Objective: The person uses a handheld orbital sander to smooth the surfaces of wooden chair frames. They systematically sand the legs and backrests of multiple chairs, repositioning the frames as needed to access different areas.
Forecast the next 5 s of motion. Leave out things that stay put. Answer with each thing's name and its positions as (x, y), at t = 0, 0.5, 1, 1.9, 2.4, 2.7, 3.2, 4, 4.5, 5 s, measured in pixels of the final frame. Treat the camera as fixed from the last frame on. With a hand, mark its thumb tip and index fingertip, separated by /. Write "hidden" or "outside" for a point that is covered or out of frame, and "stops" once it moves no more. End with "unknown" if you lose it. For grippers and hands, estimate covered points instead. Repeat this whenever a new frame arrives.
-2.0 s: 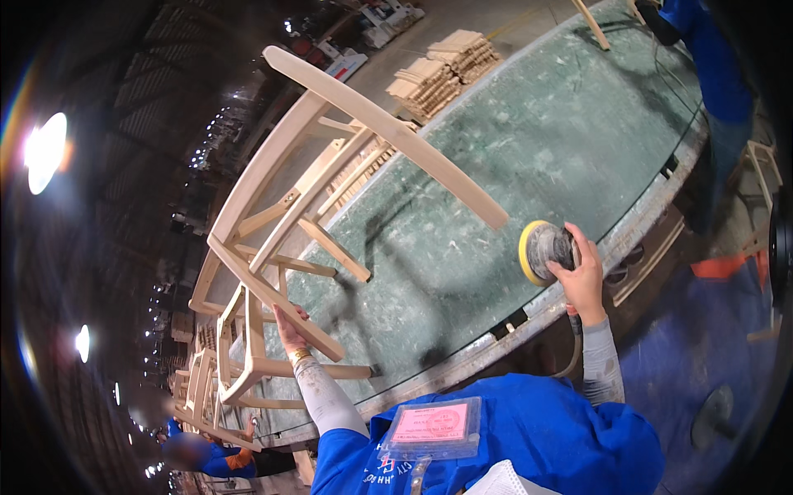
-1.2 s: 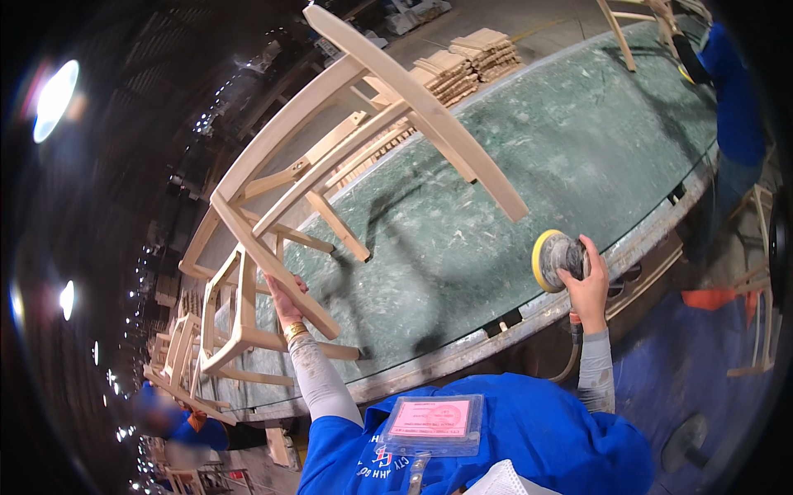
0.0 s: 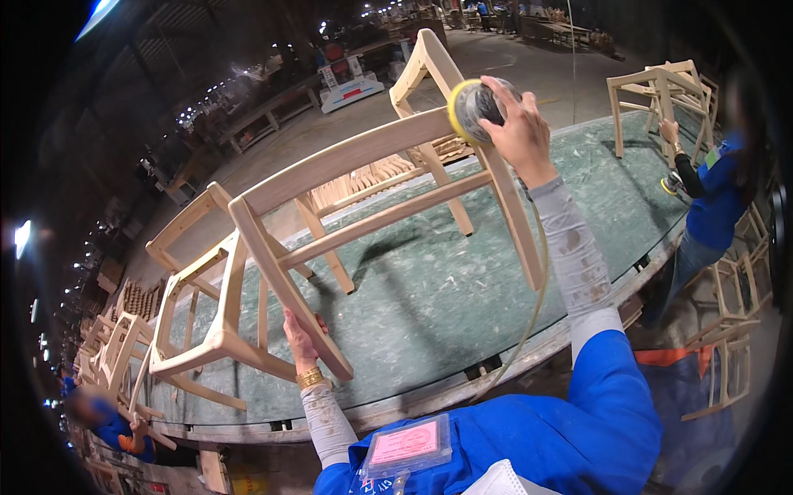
orbital sander with yellow pad: (481, 110) (475, 103) (477, 113) (467, 84) (468, 90) (491, 126) (445, 331) (310, 284) (307, 274) (303, 267)
light wooden chair frame: (378, 204) (384, 199) (384, 208) (384, 200) (385, 205) (372, 195) (355, 200) (342, 207) (336, 204) (331, 206)
left hand: (282, 310)/(307, 311) (283, 308)/(310, 311) (287, 316)/(314, 317) (286, 308)/(311, 309) (295, 306)/(318, 306) (288, 289)/(316, 289) (288, 267)/(317, 259) (311, 272)/(326, 261) (312, 270)/(325, 256) (312, 276)/(325, 261)
right hand: (485, 120)/(488, 77) (478, 117)/(479, 71) (482, 127)/(485, 82) (475, 97)/(476, 53) (480, 97)/(479, 53) (499, 123)/(491, 83) (449, 334)/(450, 299) (328, 302)/(306, 273) (324, 289)/(299, 257) (318, 278)/(294, 246)

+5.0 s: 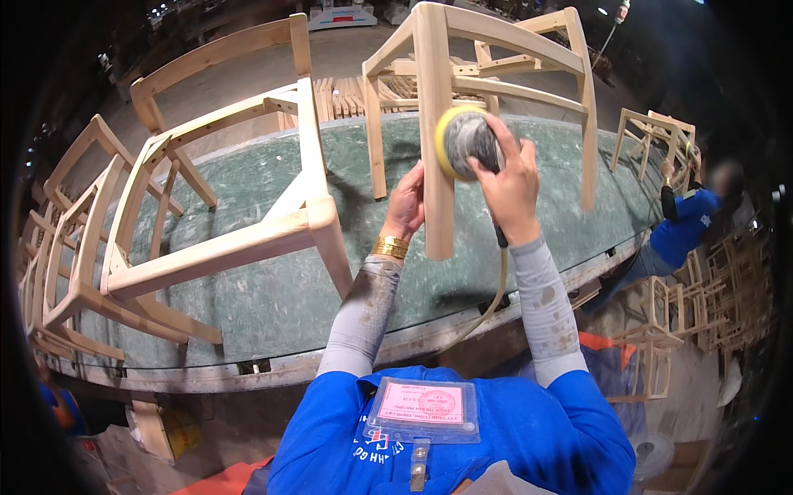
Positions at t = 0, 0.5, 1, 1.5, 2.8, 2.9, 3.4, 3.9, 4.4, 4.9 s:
orbital sander with yellow pad: (471, 144) (493, 233) (463, 266) (465, 280) (466, 285) (474, 292) (495, 294) (461, 308) (410, 276) (410, 276)
light wooden chair frame: (486, 99) (482, 96) (476, 99) (476, 95) (468, 113) (462, 102) (480, 113) (487, 103) (487, 103) (509, 118)
left hand: (420, 162)/(436, 151) (420, 157)/(437, 149) (415, 155)/(432, 148) (422, 157)/(440, 151) (466, 171)/(478, 168) (479, 180)/(477, 171) (477, 187)/(471, 180) (465, 176)/(462, 172) (474, 197)/(468, 192) (405, 165)/(375, 158)
right hand: (475, 161)/(489, 117) (497, 243)/(513, 199) (464, 271)/(477, 241) (463, 283)/(481, 254) (473, 289)/(485, 271) (483, 299)/(497, 273) (495, 311)/(526, 286) (459, 319)/(477, 289) (480, 253)/(470, 246) (509, 285)/(530, 278)

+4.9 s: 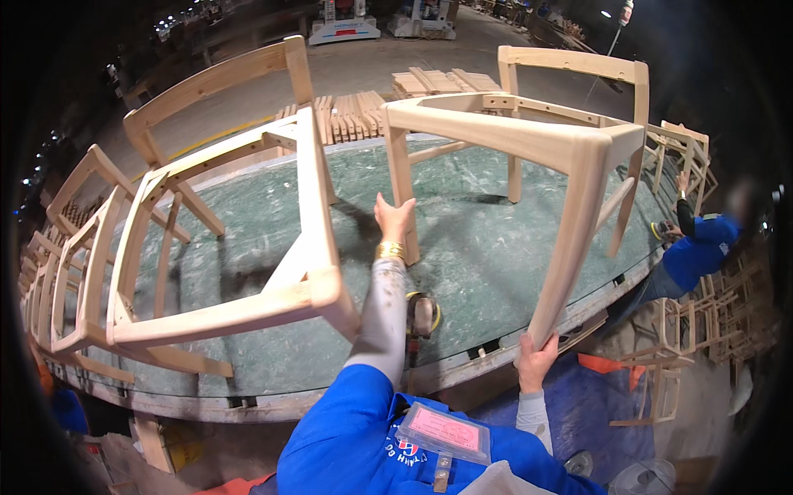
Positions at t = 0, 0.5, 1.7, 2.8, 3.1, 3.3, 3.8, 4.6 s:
orbital sander with yellow pad: (423, 314) (423, 314) (406, 312) (556, 138) (557, 146) (559, 142) (564, 165) (553, 314)
light wooden chair frame: (527, 155) (548, 146) (556, 128) (572, 145) (575, 145) (574, 149) (576, 156) (560, 129)
left hand: (417, 201)/(386, 192) (448, 191)/(439, 184) (455, 144)/(455, 166) (474, 222)/(489, 231) (473, 227)/(488, 233) (471, 230)/(485, 235) (470, 231)/(485, 240) (468, 146)/(495, 162)
right hand: (520, 333)/(542, 323) (616, 285)/(608, 290) (410, 313)/(418, 288) (551, 153)/(583, 104) (551, 158)/(584, 110) (554, 162)/(588, 116) (561, 190)/(594, 143) (553, 330)/(578, 295)

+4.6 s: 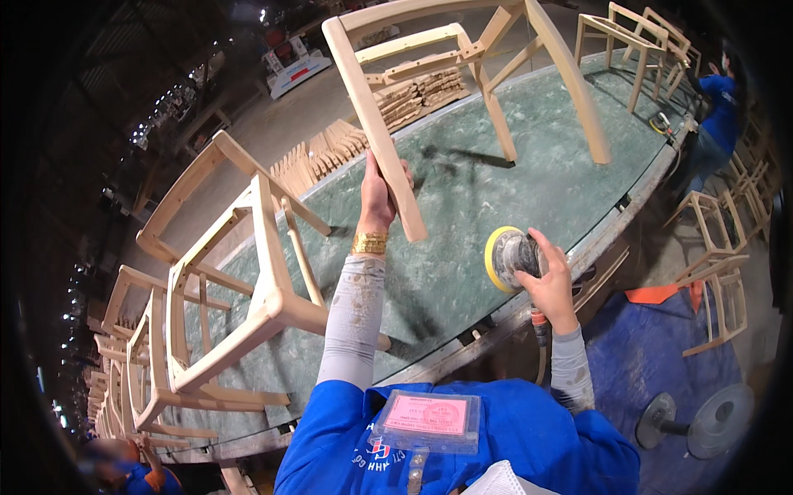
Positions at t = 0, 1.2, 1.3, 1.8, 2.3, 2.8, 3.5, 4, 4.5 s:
orbital sander with yellow pad: (515, 259) (515, 280) (515, 280) (519, 256) (569, 59) (582, 98) (607, 114) stops
light wooden chair frame: (440, 87) (461, 75) (452, 79) (464, 88) (462, 95) (463, 120) (453, 133) stops
left hand: (366, 150)/(397, 149) (362, 155)/(389, 156) (359, 168)/(386, 168) (399, 177)/(411, 177) (401, 218)/(414, 211) (396, 260)/(406, 262) (398, 275)/(407, 278) (398, 275)/(410, 277) (407, 276)/(415, 277)
right hand: (524, 274)/(534, 230) (521, 295)/(529, 255) (524, 295)/(530, 255) (525, 266)/(537, 226) (577, 77)/(593, 40) (571, 130)/(600, 85) (583, 155)/(618, 113) (589, 144)/(626, 101) (589, 151)/(626, 108)

